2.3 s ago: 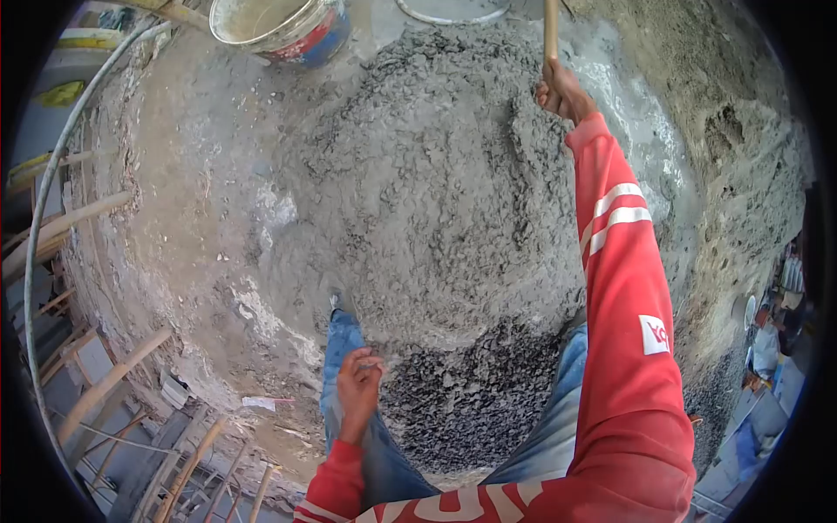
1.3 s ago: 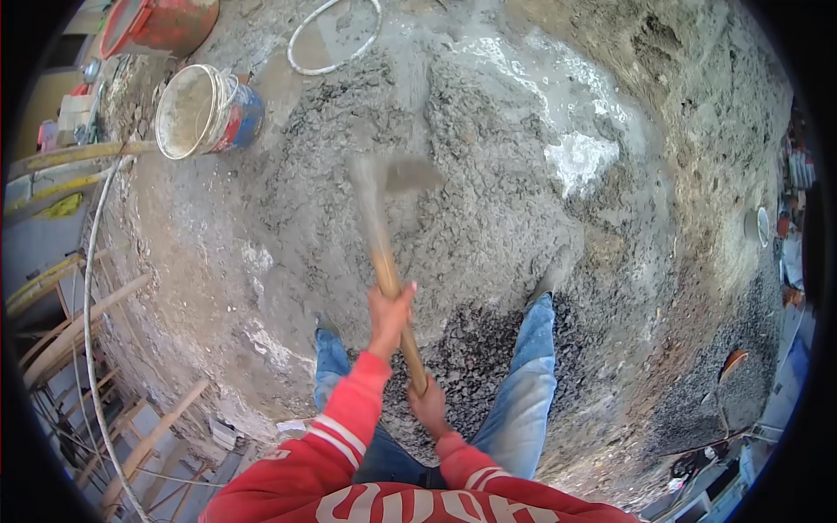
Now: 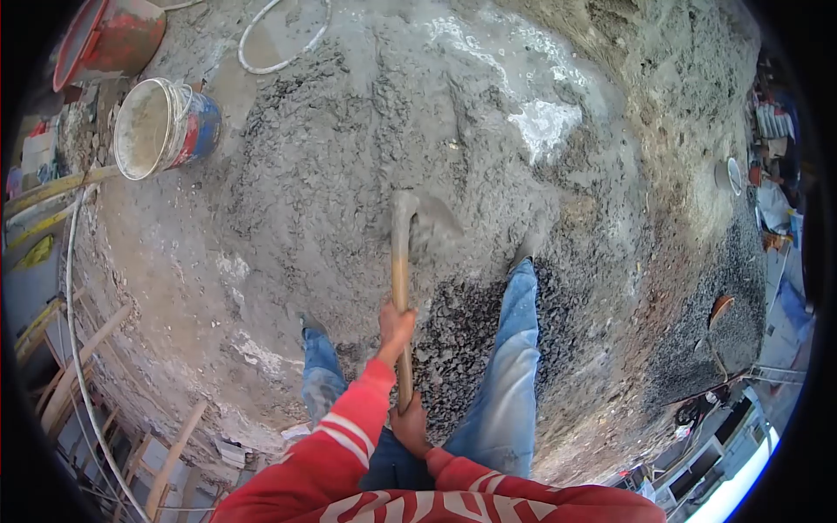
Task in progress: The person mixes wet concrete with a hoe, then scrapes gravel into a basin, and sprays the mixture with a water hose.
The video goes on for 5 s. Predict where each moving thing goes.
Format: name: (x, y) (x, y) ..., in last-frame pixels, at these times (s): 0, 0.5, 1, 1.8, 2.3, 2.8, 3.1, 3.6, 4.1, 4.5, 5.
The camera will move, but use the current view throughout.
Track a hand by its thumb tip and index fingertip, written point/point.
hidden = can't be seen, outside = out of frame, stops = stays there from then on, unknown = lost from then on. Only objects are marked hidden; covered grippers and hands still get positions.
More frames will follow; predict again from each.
wooden-handled hoe: (400, 278) (480, 119) (410, 250) (508, 155) (423, 274) (483, 122) (480, 141) (425, 305) (266, 111) (353, 262) (227, 148)
left hand: (412, 309)/(406, 313) (495, 128)/(486, 129) (417, 272)/(406, 264) (513, 157)/(500, 152) (426, 300)/(415, 291) (497, 144)/(481, 133) (481, 146)/(464, 140) (435, 340)/(418, 328) (285, 111)/(277, 114) (371, 283)/(364, 282) (254, 165)/(237, 168)
right hand: (396, 404)/(410, 394) (463, 248)/(470, 238) (394, 376)/(403, 372) (480, 248)/(482, 246) (385, 392)/(388, 392) (464, 254)/(468, 245) (463, 244)/(462, 247) (407, 421)/(413, 425) (316, 217)/(325, 206) (394, 371)/(403, 361) (302, 248)/(306, 236)

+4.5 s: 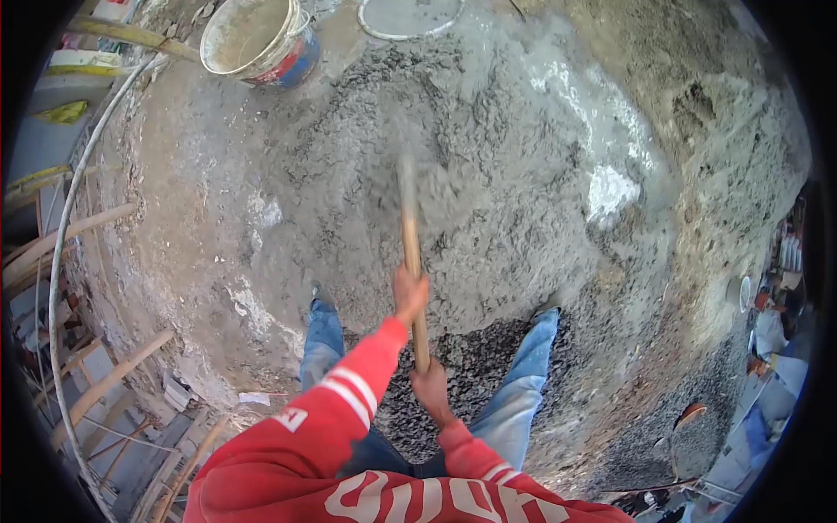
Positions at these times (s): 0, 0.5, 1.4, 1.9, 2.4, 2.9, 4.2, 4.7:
wooden-handled hoe: (412, 248) (351, 79) (418, 268) (390, 63) (401, 137) (411, 221) (425, 231) (500, 96)
left hand: (423, 275)/(415, 272) (378, 108)/(354, 102) (432, 296)/(424, 296) (416, 71)/(396, 71) (416, 160)/(400, 156) (443, 274)/(428, 269) (454, 265)/(438, 251) (406, 302)/(392, 285)
right hand: (413, 371)/(424, 363) (381, 212)/(389, 202) (414, 395)/(422, 386) (433, 168)/(445, 157) (423, 229)/(436, 217) (431, 355)/(446, 347) (423, 366)/(433, 355) (512, 164)/(526, 156)

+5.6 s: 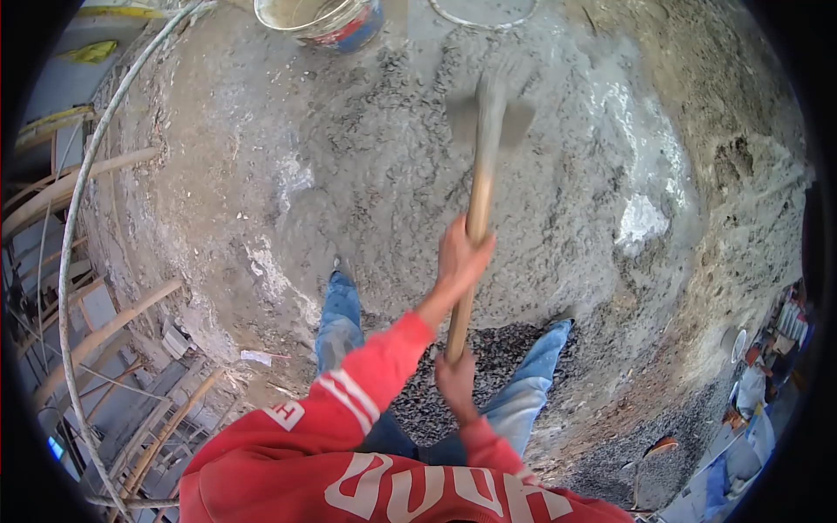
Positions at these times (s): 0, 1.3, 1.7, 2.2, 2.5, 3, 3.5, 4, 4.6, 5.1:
wooden-handled hoe: (479, 209) (357, 229) (306, 136) (412, 262) (345, 218) (354, 107) (428, 255) (443, 72) (458, 267) (441, 221)
left hand: (490, 234)/(477, 228) (384, 256)/(378, 258) (315, 128)/(316, 132) (437, 281)/(437, 286) (375, 224)/(372, 232) (353, 91)/(354, 94) (448, 275)/(444, 280) (468, 90)/(454, 88) (466, 252)/(460, 253) (450, 254)/(440, 234)
right hand: (440, 356)/(447, 349) (417, 339)/(425, 327) (354, 206)/(362, 196) (468, 377)/(478, 366) (441, 313)/(447, 297) (402, 169)/(410, 167) (452, 377)/(465, 367) (474, 186)/(489, 168) (486, 372)/(499, 358) (515, 387)/(528, 374)

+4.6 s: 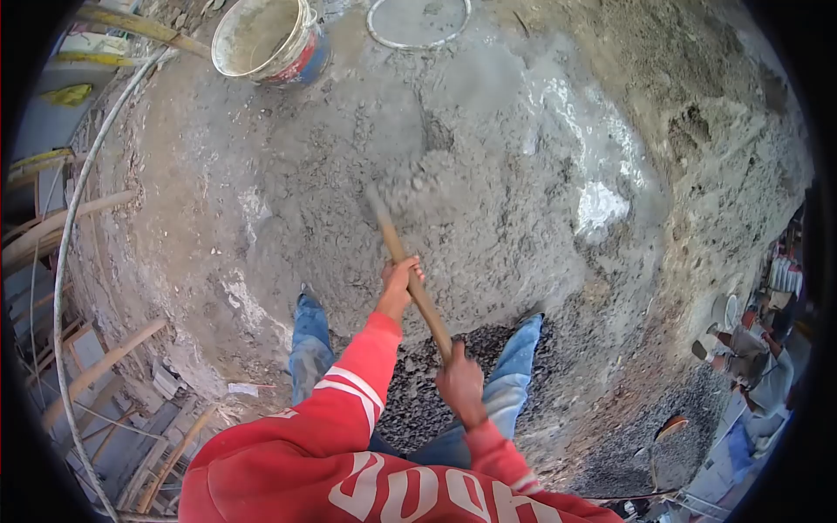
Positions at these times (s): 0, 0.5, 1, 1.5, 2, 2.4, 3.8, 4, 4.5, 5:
wooden-handled hoe: (407, 272) (368, 223) (361, 206) (430, 253) (485, 261) (486, 212) (672, 354) (663, 369) (641, 386) (574, 478)
left hand: (415, 257)/(410, 260) (372, 247)/(366, 234) (207, 317)/(214, 317) (167, 58)/(170, 63) outside outside (748, 280)/(746, 276) (726, 353)/(725, 350) (644, 467)/(643, 462) (597, 497)/(601, 493)
right hand: (447, 369)/(458, 354) (468, 375)/(479, 361) (355, 456)/(387, 447) (344, 309)/(342, 312) (426, 218)/(417, 222) (416, 157)/(407, 163) (696, 332)/(687, 323) (683, 353)/(677, 347) (671, 371)/(671, 364) (606, 474)/(611, 469)

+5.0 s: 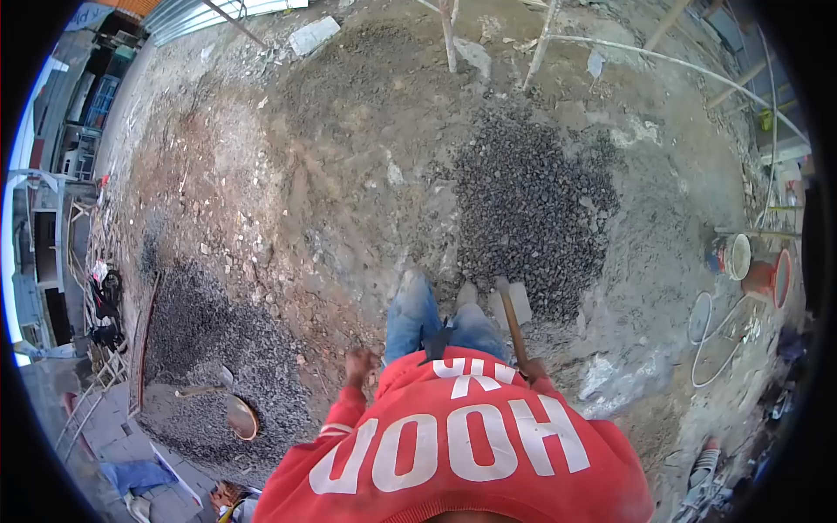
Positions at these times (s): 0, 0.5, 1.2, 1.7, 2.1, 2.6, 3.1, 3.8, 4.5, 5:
wooden-handled hoe: (513, 323) (430, 165) (485, 149) (462, 164) (520, 171) (453, 182) (483, 135) (434, 139) (437, 180) (499, 200)
left hand: (371, 349)/(373, 354) (437, 161)/(431, 167) (482, 157)/(481, 150) (447, 181)/(445, 175) (508, 183)/(507, 179) (438, 187)/(439, 181) (480, 148)/(477, 145) (429, 155)/(427, 151) (431, 199)/(430, 197) (493, 208)/(494, 202)
right hand: (514, 364)/(517, 369) (412, 239)/(423, 241) (430, 176)/(433, 181) (392, 192)/(397, 200) (450, 199)/(455, 204) (379, 178)/(382, 187) (427, 170)/(434, 174) (378, 180)/(385, 185) (382, 229)/(390, 235) (425, 216)/(430, 222)

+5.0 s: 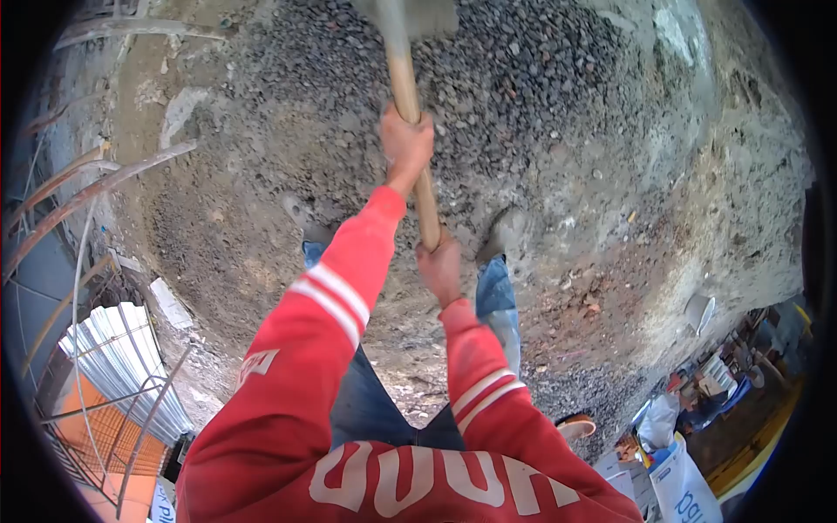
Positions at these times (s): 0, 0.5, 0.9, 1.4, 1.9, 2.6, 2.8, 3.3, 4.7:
wooden-handled hoe: (407, 98) (404, 252) (326, 85) (404, 257) (479, 94) (496, 217) (447, 37) (487, 175) (443, 227)
left hand: (425, 116)/(412, 111) (416, 285)/(404, 275) (357, 100)/(346, 101) (418, 286)/(405, 276) (492, 112)/(479, 107) (513, 251)/(500, 233) (474, 49)/(464, 47) (486, 164)/(481, 167) (455, 263)/(446, 253)
right hand: (417, 248)/(429, 236) (392, 371)/(403, 365) (380, 235)/(390, 223) (396, 380)/(405, 374) (463, 232)/(473, 226) (441, 322)/(452, 315) (444, 184)/(456, 174) (529, 280)/(530, 268) (421, 356)/(431, 347)

